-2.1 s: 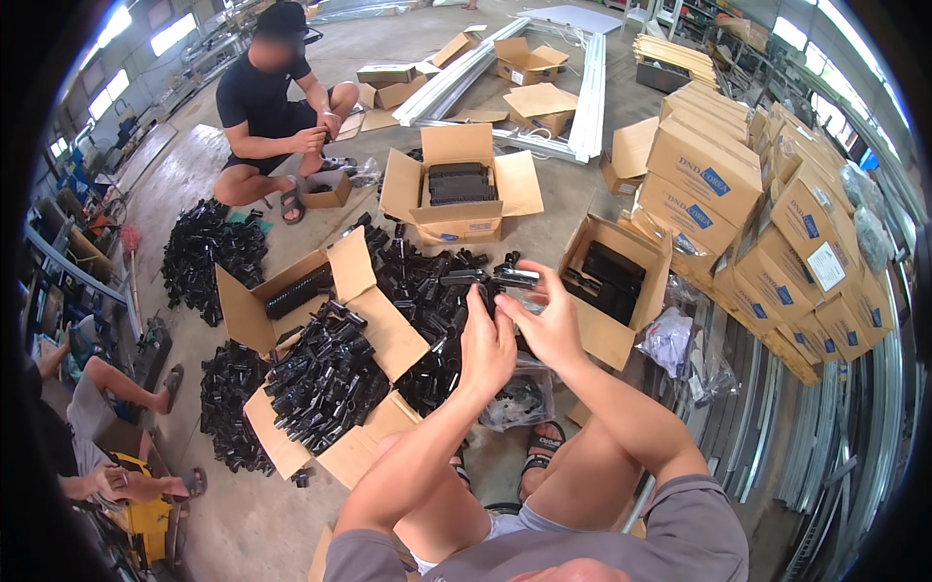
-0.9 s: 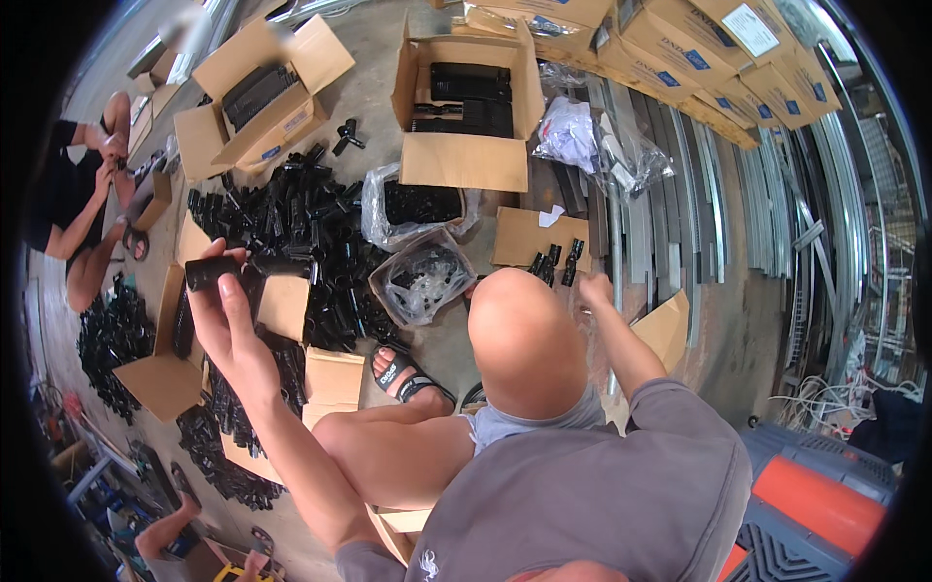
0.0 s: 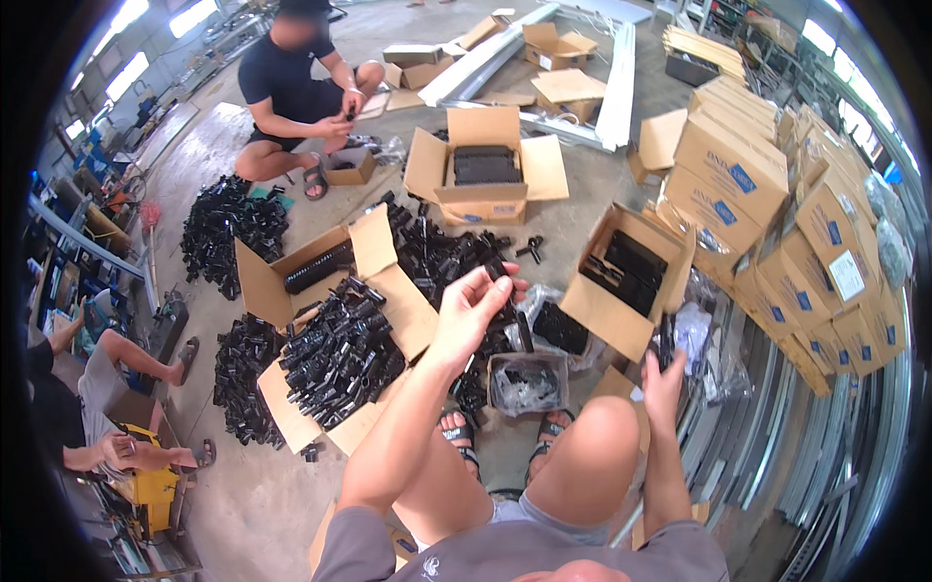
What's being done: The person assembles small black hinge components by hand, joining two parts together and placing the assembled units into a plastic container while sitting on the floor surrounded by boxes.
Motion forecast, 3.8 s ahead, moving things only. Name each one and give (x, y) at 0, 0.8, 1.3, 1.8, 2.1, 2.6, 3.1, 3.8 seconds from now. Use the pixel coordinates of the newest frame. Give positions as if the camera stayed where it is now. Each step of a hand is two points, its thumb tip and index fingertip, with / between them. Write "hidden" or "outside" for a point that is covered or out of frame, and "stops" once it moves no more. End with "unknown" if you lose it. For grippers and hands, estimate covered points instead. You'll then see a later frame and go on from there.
black T-shaped hinge half: (507, 295) (504, 292) (482, 289) (469, 285) (486, 295) (484, 290) (498, 287) (501, 285)
black T-shaped hinge half: (666, 340) (515, 304) (492, 300) (475, 290) (492, 309) (492, 302) (509, 303) (509, 303)
small black screw: hidden hidden hidden hidden hidden (532, 295) (507, 279) (509, 286)
left hand: (506, 280)/(515, 270) (506, 295)/(509, 267) (487, 291)/(484, 266) (480, 298)/(478, 278) (487, 296)/(488, 278) (488, 289)/(490, 272) (497, 285)/(502, 264) (504, 287)/(505, 269)
right hand: (647, 356)/(663, 346) (523, 330)/(530, 278) (585, 279)/(581, 269) (557, 343)/(560, 341) (569, 342)/(570, 338) (533, 300)/(535, 296) (516, 285)/(522, 277) (518, 295)/(522, 290)

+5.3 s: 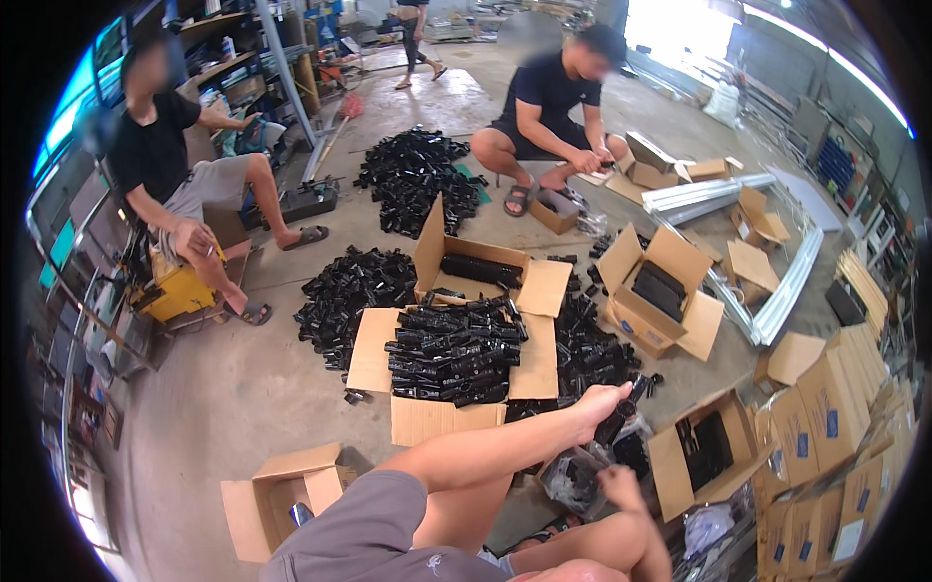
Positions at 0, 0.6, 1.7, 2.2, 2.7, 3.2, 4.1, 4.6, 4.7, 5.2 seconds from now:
black T-shaped hinge half: (626, 406) (613, 391) (615, 392) (616, 394) (614, 394) (624, 384) (645, 379) stops
black T-shaped hinge half: (619, 418) (607, 404) (610, 405) (611, 405) (610, 404) (620, 396) (641, 398) stops
small metal nut: hidden hidden hidden hidden hidden (632, 436) (650, 386) stops
left hand: (636, 383)/(641, 402) (615, 381)/(617, 390) (616, 380)/(616, 388) (618, 383)/(617, 390) (614, 383)/(615, 390) (626, 380)/(627, 386) (641, 381)/(641, 369) (646, 385)/(643, 370) (646, 386)/(644, 371) unknown
right hand: (606, 472)/(609, 476) (567, 488)/(577, 472) (558, 497)/(564, 492) (568, 492)/(571, 482) (568, 499)/(571, 491) (631, 440)/(631, 434) (653, 391)/(654, 383) (654, 393)/(654, 389) stops

